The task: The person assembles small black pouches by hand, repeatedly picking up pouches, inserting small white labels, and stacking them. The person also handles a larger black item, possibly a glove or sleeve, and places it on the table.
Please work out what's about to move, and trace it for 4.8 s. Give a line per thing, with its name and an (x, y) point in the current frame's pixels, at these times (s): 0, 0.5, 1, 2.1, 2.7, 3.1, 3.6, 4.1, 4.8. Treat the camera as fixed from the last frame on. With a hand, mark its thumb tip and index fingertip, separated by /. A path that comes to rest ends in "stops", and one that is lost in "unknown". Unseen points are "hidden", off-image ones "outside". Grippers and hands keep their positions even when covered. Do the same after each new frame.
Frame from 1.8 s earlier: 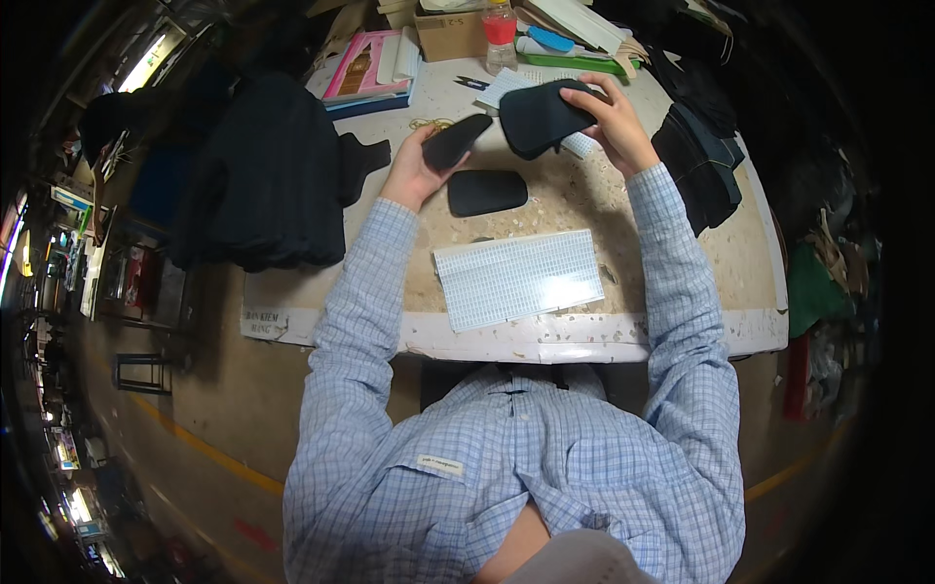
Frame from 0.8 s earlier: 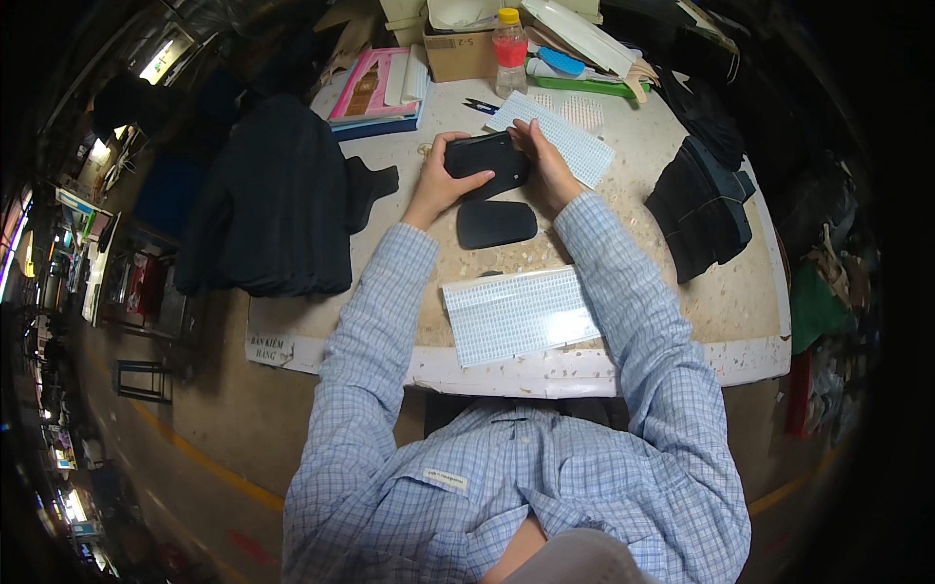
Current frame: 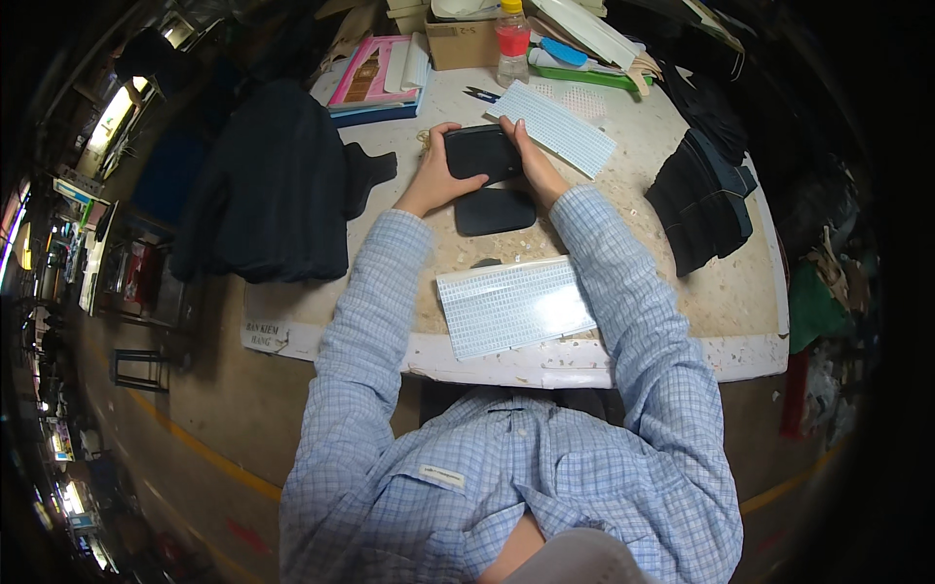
bundle of black fabric pieces: (482, 152) (380, 107) (370, 118) (482, 155) (437, 125) (478, 169) (553, 197) (653, 222) (653, 222)
yellow rubber band: hidden hidden (448, 136) (504, 155) (440, 152) (475, 170) (552, 196) (653, 225) (653, 225)
left hand: (484, 175)/(456, 126) (376, 117)/(381, 107) (352, 128)/(383, 115) (480, 161)/(472, 143) (400, 135)/(433, 121) (477, 178)/(461, 153) (501, 165)/(514, 168) (487, 171)/(493, 172) (433, 178)/(439, 180)
right hand: (518, 120)/(499, 122) (482, 136)/(476, 132) (449, 132)/(458, 129) (468, 134)/(463, 63) (492, 118)/(466, 96) (495, 152)/(488, 125) (591, 191)/(581, 183) (671, 258)/(700, 236) (505, 218)/(499, 200)

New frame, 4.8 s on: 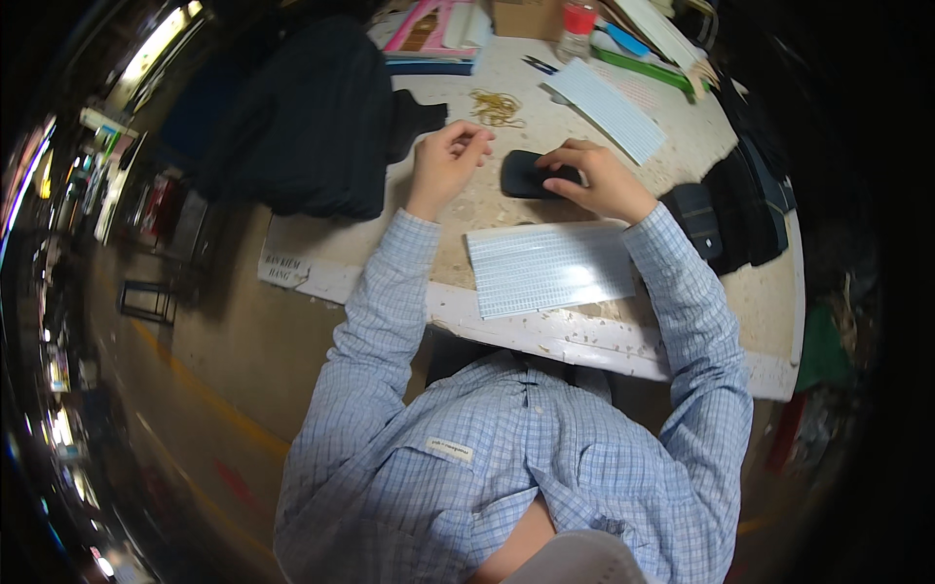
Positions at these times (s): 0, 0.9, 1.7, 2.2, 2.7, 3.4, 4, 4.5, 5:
flat black rounded fabric piece: (539, 175) (542, 175) (540, 175) (542, 177) (542, 176) (541, 177) (544, 168) (617, 121) (530, 138)
thick stack of black fabric pieces: hidden hidden hidden hidden hidden (262, 205) (273, 282) (508, 167) (530, 165)
left hand: (485, 134)/(490, 137) (239, 190)/(286, 196) (259, 156)/(285, 162) (265, 155)/(288, 153) (267, 162)/(283, 164) (252, 178)/(264, 189) (241, 278)/(265, 279) (482, 156)/(485, 162) (466, 142)/(456, 131)
right hand: (550, 186)/(546, 168) (556, 175)/(559, 157) (549, 185)/(561, 159) (550, 184)/(553, 152) (551, 185)/(552, 152) (550, 186)/(551, 153) (556, 162)/(554, 132) (629, 100)/(633, 74) (556, 119)/(555, 108)

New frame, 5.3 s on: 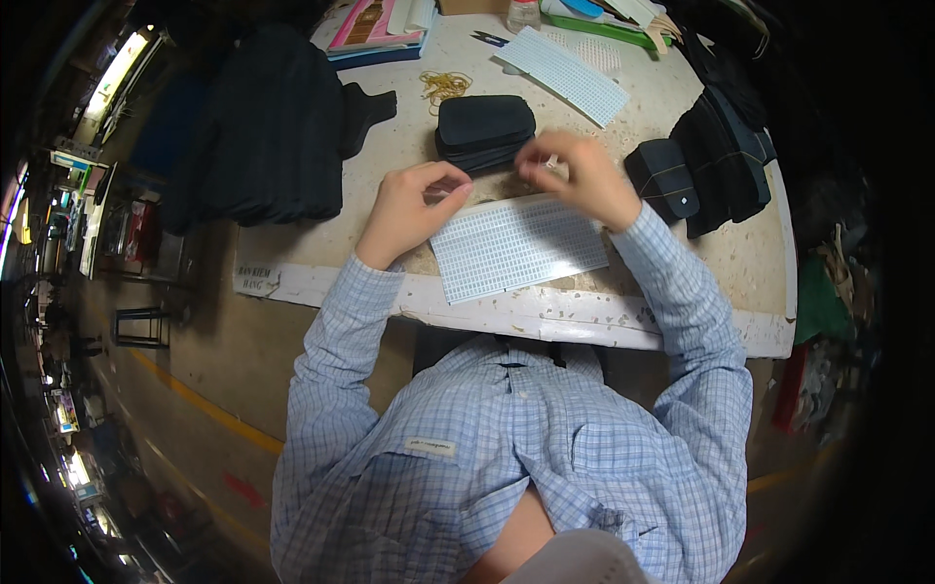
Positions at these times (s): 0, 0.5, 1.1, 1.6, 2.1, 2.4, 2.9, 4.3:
white sheet of small labels: (517, 247) (537, 232) (529, 231) (530, 237) (536, 241) (537, 243) stops
left hand: (465, 184)/(464, 178) (496, 211)/(492, 188) (493, 201)/(490, 200) (495, 202)/(493, 204) (497, 207)/(496, 208) (497, 210)/(498, 210) (500, 213)/(501, 212) (497, 224)/(499, 208)
right hand: (528, 176)/(524, 162) (550, 193)/(545, 187) (546, 188)/(546, 177) (539, 198)/(533, 175) (541, 201)/(521, 153) (540, 197)/(531, 135) (530, 204)/(516, 145) (533, 187)/(516, 140)

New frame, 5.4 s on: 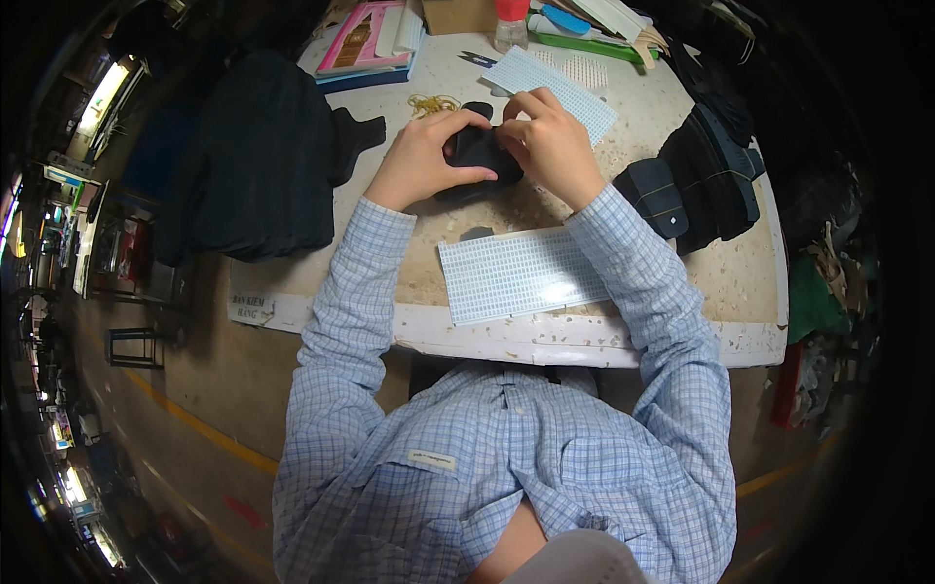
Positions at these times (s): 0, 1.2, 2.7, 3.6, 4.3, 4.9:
flat black rounded fabric piece: (470, 117) (457, 108) (462, 110) (523, 112) (504, 111) (504, 111)
left hand: (483, 164)/(485, 125) (477, 145)/(480, 128) (487, 167)/(486, 136) (443, 192)/(444, 190) (469, 248)/(466, 245) (471, 242)/(474, 246)
right hand: (508, 138)/(503, 133) (519, 140)/(493, 86) (507, 140)/(470, 80) (549, 109)/(553, 98) (509, 234)/(509, 223) (506, 241)/(495, 215)

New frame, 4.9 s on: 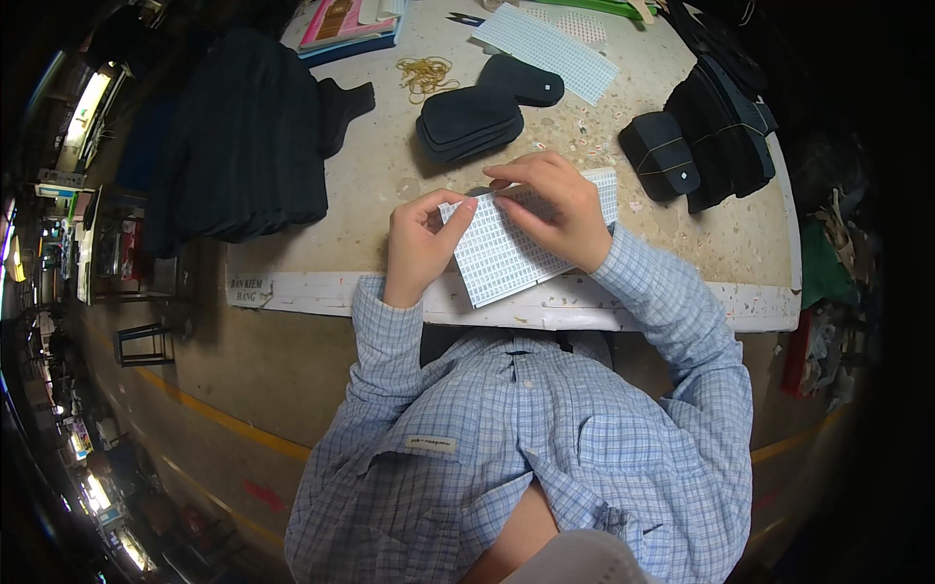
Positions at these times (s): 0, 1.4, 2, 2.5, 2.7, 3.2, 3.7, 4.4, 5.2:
left hand: (471, 204)/(474, 208) (461, 207)/(459, 200) (492, 144)/(481, 96) (472, 118)/(480, 92) (471, 125)/(477, 99) (486, 134)/(475, 100) (473, 118)/(477, 98) (491, 136)/(488, 105) (479, 117)/(484, 99)
right hand: (509, 201)/(495, 173) (519, 168)/(499, 116) (507, 106)/(509, 102) (509, 109)/(507, 105) (509, 100)/(502, 90) (508, 97)/(487, 57) (516, 98)/(492, 46) (515, 106)/(487, 60) (513, 101)/(480, 38)

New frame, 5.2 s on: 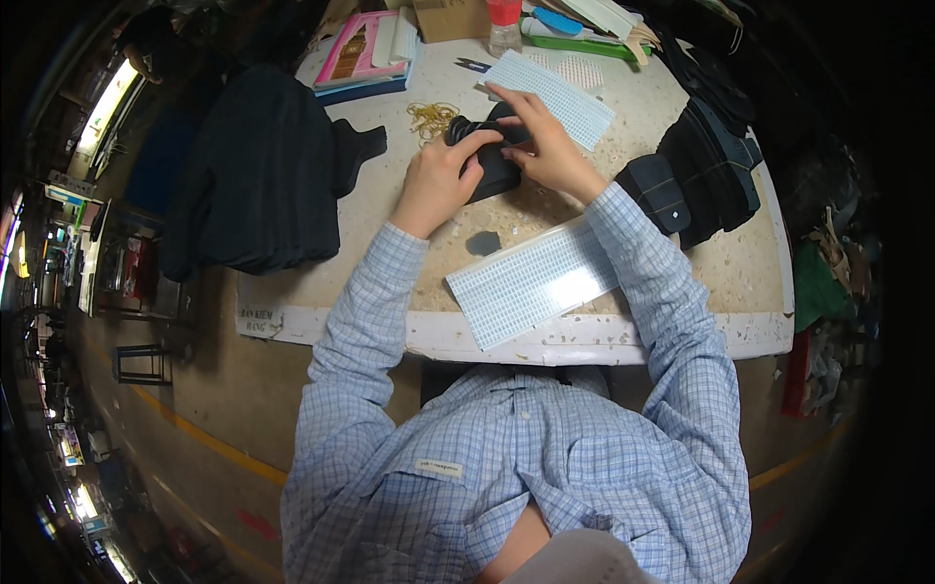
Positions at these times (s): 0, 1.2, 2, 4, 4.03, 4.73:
small stack of black fabric pieces: (463, 131) (522, 119) stops
left hand: (484, 165)/(489, 147) (455, 275)/(447, 263) (454, 243)/(461, 250) (495, 183)/(485, 151) stops
right hand: (515, 149)/(487, 87) (546, 112)/(552, 98) (482, 248)/(481, 235) (516, 158)/(504, 134) (513, 163)/(501, 139) (513, 146)/(505, 124)

